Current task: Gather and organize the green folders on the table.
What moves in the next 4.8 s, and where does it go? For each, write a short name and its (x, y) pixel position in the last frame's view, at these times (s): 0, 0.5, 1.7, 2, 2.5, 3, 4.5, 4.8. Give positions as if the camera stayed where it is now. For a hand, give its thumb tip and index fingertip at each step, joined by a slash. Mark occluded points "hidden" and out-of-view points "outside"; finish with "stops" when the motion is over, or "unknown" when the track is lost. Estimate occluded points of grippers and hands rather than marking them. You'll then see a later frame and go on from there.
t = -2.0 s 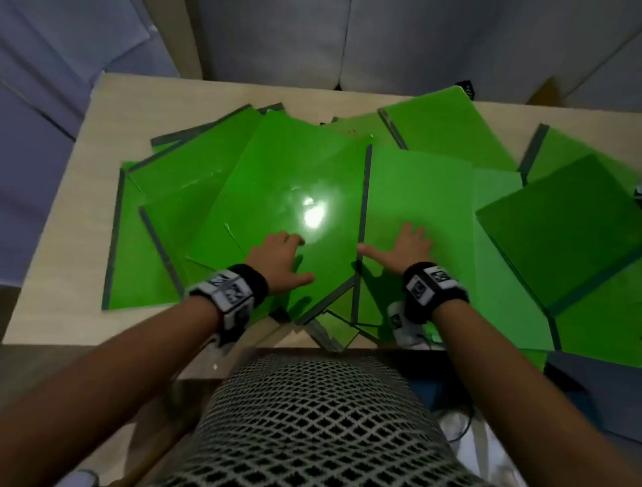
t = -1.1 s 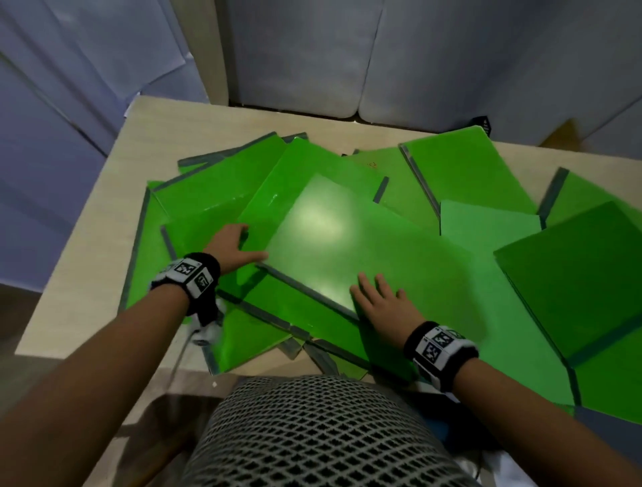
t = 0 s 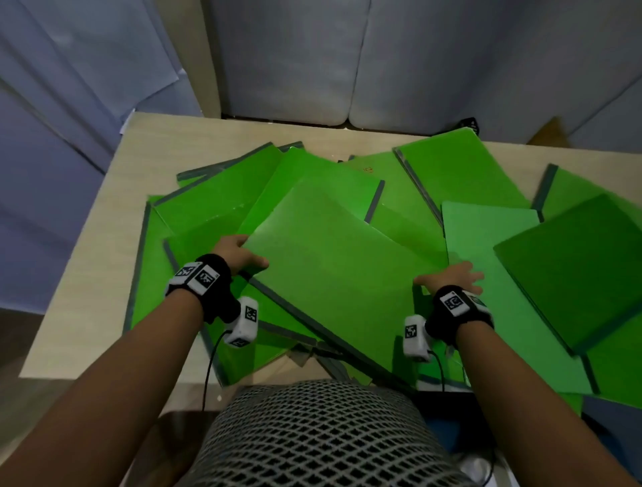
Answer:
green folder with grey spine: (341, 281) (349, 251) (411, 218) (402, 234) (391, 244) (376, 270) (379, 229) (385, 227)
bright green glossy folder: (291, 181) (287, 162) (331, 207) (319, 219) (308, 211) hidden hidden hidden
glossy green folder with grey spine: hidden (277, 296) (304, 309) (294, 302) (290, 278) (293, 276) hidden hidden
dark green folder with teal spine: (577, 271) (577, 271) (577, 271) (577, 271) (577, 271) (577, 271) (553, 259) (550, 267)
pale mint green folder: (507, 296) (507, 296) (507, 296) (507, 296) (507, 296) (507, 296) (507, 296) (606, 390)
left hand: (267, 265)/(244, 240) (289, 210)/(272, 172) (271, 264)/(298, 231) (256, 269)/(203, 247) (261, 201)/(245, 198) (263, 254)/(257, 264) (336, 200)/(317, 179) (339, 197)/(317, 172)
right hand: (415, 280)/(464, 267) (391, 235)/(421, 213) (452, 204)/(486, 203) (439, 219)/(473, 214) (429, 224)/(459, 219) (415, 245)/(440, 233) (520, 280)/(574, 292) (512, 307)/(578, 307)

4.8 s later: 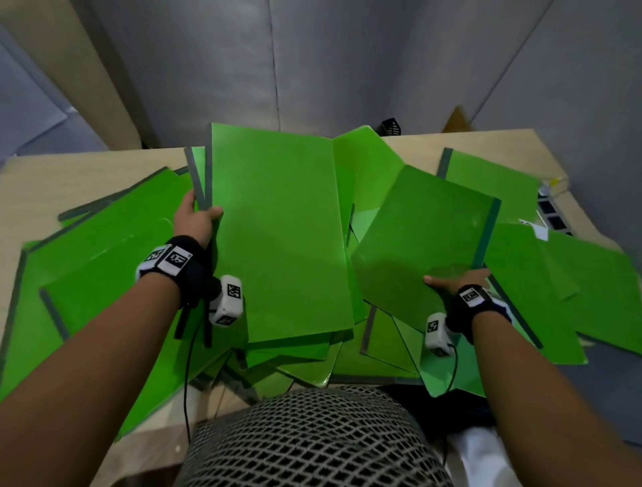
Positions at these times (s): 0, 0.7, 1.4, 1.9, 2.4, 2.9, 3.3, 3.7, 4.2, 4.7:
green folder with grey spine: (281, 233) (274, 258) (291, 275) (246, 277) hidden hidden hidden hidden hidden hidden
dark green folder with teal spine: (423, 244) (422, 272) (376, 90) (274, 282) (283, 276) (287, 267) (296, 277) (295, 285) (290, 286) (281, 281)
pale mint green folder: (446, 356) (432, 373) (590, 20) (361, 300) (297, 180) (308, 179) (308, 182) (307, 183) (305, 183) (302, 181)
vivid green folder with grey spine: (532, 291) (532, 291) (532, 291) (532, 291) (532, 291) (532, 291) (508, 286) (493, 290) (465, 285) (387, 264)
green folder with grey spine: hidden hidden (414, 332) (414, 332) (414, 332) (414, 332) (414, 332) (414, 332) (401, 352) (362, 347)
left hand: (220, 210)/(197, 189) (215, 230)/(192, 207) (192, 204)/(201, 224) (185, 205)/(197, 222) (235, 247)/(210, 252) (257, 256)/(223, 232) (254, 263)/(233, 257) stops
right hand: (422, 290)/(483, 278) (457, 312)/(470, 291) (378, 41)/(387, 27) (281, 219)/(259, 201) (338, 264)/(371, 237) (330, 260)/(354, 228) (432, 280)/(484, 272) (428, 285)/(429, 242) (374, 284)/(408, 283) (334, 238)/(343, 235)

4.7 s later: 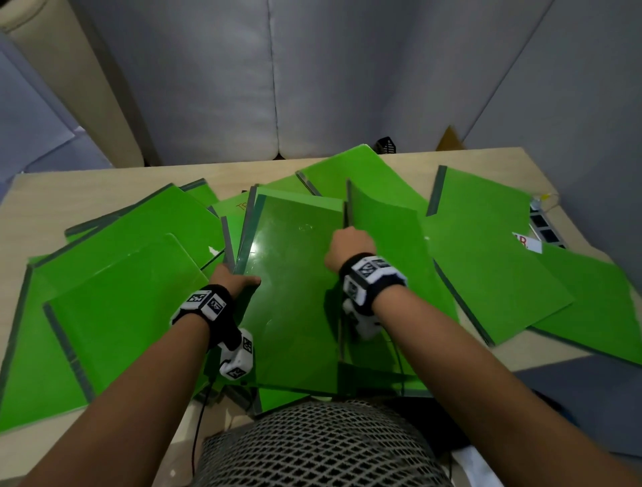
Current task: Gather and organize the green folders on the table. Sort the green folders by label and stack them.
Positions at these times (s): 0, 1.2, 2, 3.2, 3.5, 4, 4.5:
dark green folder with teal spine: (293, 291) (306, 212) (311, 211) (305, 212) (295, 215) (298, 209) hidden
vivid green folder with grey spine: (401, 271) (290, 300) (303, 295) (298, 308) (305, 308) (295, 306) (294, 306)
green folder with grey spine: (376, 351) (300, 398) (319, 380) (322, 392) (325, 391) (325, 392) (316, 380)
light green folder with grey spine: (497, 271) (497, 271) (485, 261) (410, 286) (415, 265) (404, 121) (338, 119)
green folder with grey spine: hidden (423, 316) (423, 316) (423, 316) (418, 343) (424, 248) (311, 223)
left hand: (259, 279)/(238, 272) (267, 284)/(235, 277) (260, 286)/(229, 278) (261, 287)/(229, 277) (260, 285)/(230, 280) (255, 274)/(237, 278) (225, 234)/(227, 265)
right hand: (337, 251)/(346, 248) (320, 286)/(352, 264) (437, 269)/(442, 258) (442, 340)/(443, 318) (450, 268)/(469, 274) (477, 121)/(473, 110) (402, 129)/(405, 124)

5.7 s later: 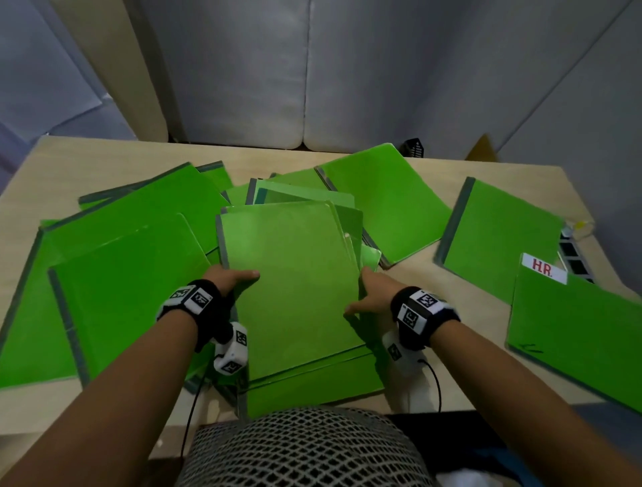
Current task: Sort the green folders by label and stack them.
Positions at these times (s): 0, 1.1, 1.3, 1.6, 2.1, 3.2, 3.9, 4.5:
light green folder with grey spine: (291, 289) (300, 292) (299, 291) (298, 291) (299, 290) (279, 292) (263, 310) (261, 312)
green folder with wide grey spine: (500, 239) (438, 213) (433, 209) (431, 209) (425, 211) (388, 260) (349, 290) (341, 270)
lime green folder with grey spine: (386, 199) (386, 199) (386, 199) (386, 199) (342, 168) (303, 209) (250, 231) (259, 243)
left hand: (259, 275)/(237, 285) (262, 275)/(235, 278) (262, 275)/(237, 277) (261, 276)/(239, 276) (261, 275)/(235, 276) (266, 274)/(232, 272) (262, 252)/(235, 266) (260, 258)/(232, 269)
right hand: (347, 306)/(362, 284) (386, 259)/(407, 266) (372, 263)/(396, 248) (377, 265)/(399, 257) (398, 247)/(399, 249) (308, 282)/(346, 246) (317, 256)/(333, 256) (379, 240)/(405, 230)

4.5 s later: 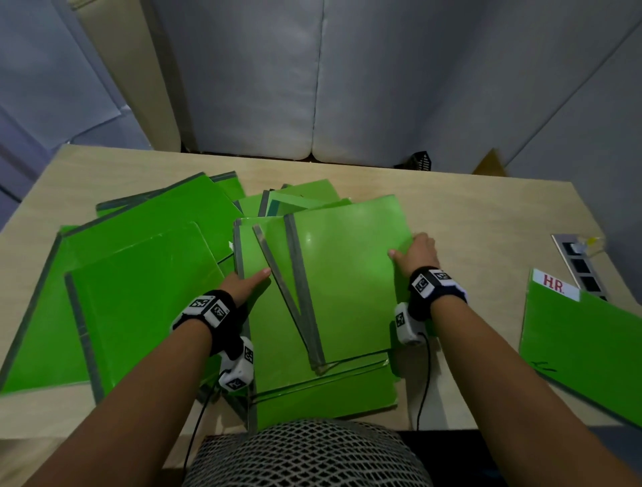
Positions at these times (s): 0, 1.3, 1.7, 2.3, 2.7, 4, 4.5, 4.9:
pale mint green folder: hidden (323, 206) (324, 205) (257, 191) (207, 180) (214, 197) (212, 199) (204, 198)
green folder with wide grey spine: (351, 281) (316, 296) (318, 296) (280, 279) (202, 275) (196, 291) (193, 293) (188, 293)
green folder labelled HR: (587, 346) (475, 286) (473, 288) (445, 302) (377, 322) (331, 340) (330, 337) (326, 331)
left hand: (271, 268)/(243, 278) (281, 285)/(244, 281) (282, 285)/(245, 282) (243, 269)/(221, 261) (160, 260)/(138, 255) (150, 275)/(133, 267) (148, 277)/(130, 271) (143, 279)/(123, 275)
right hand: (389, 252)/(415, 242) (397, 272)/(430, 261) (420, 299)/(440, 283) (388, 270)/(394, 273) (329, 274)/(332, 284) (343, 320)/(371, 333) (348, 314)/(367, 316) unknown

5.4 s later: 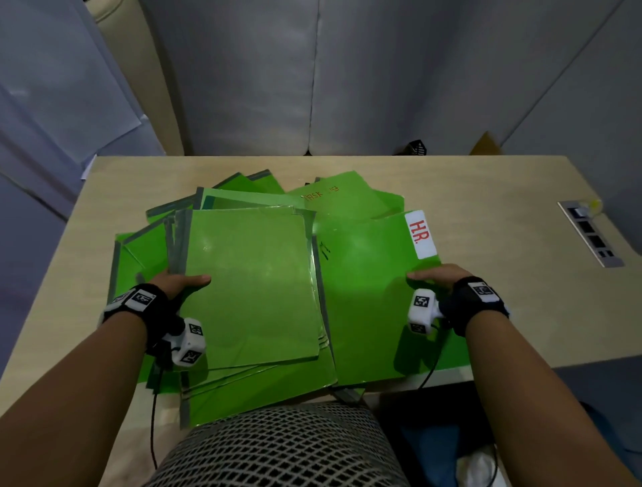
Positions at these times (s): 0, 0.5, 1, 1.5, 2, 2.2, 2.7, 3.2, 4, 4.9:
pale mint green folder: (251, 199) (258, 193) (242, 193) (267, 183) (337, 155) (382, 174) (430, 190) (438, 196) (403, 190) (401, 190)
green folder with wide grey spine: (251, 286) (265, 279) (231, 281) (263, 206) (324, 179) (372, 192) (417, 204) (427, 206) hidden hidden
green folder labelled HR: (386, 296) (389, 214) (334, 260) (287, 306) (330, 291) (381, 292) (430, 286) (437, 287) (402, 275) (400, 275)
green folder labelled Task List: (346, 199) (346, 199) (346, 199) (346, 199) (346, 199) (346, 199) (346, 199) (351, 214) (296, 263) (294, 265)
deep green folder with grey spine: (216, 290) (216, 290) (216, 290) (216, 290) (216, 290) (216, 290) (216, 290) (216, 290) (202, 281) (214, 314)
left hand: (211, 277)/(182, 283) (225, 272)/(197, 278) (226, 258)/(196, 273) (243, 262)/(215, 263) (287, 252)/(270, 238) (349, 229)/(318, 240) (336, 243)/(318, 255) (354, 245)/(342, 250) (247, 282)/(236, 297) (265, 271)/(221, 287)
right hand: (400, 282)/(418, 282) (438, 168)/(444, 167) (364, 229)/(381, 219) (306, 281)/(337, 252) (360, 251)/(373, 258) (407, 261)/(414, 268) (457, 257)/(468, 267) (463, 262)/(470, 272) (426, 251)/(439, 263) (422, 252)/(445, 268)

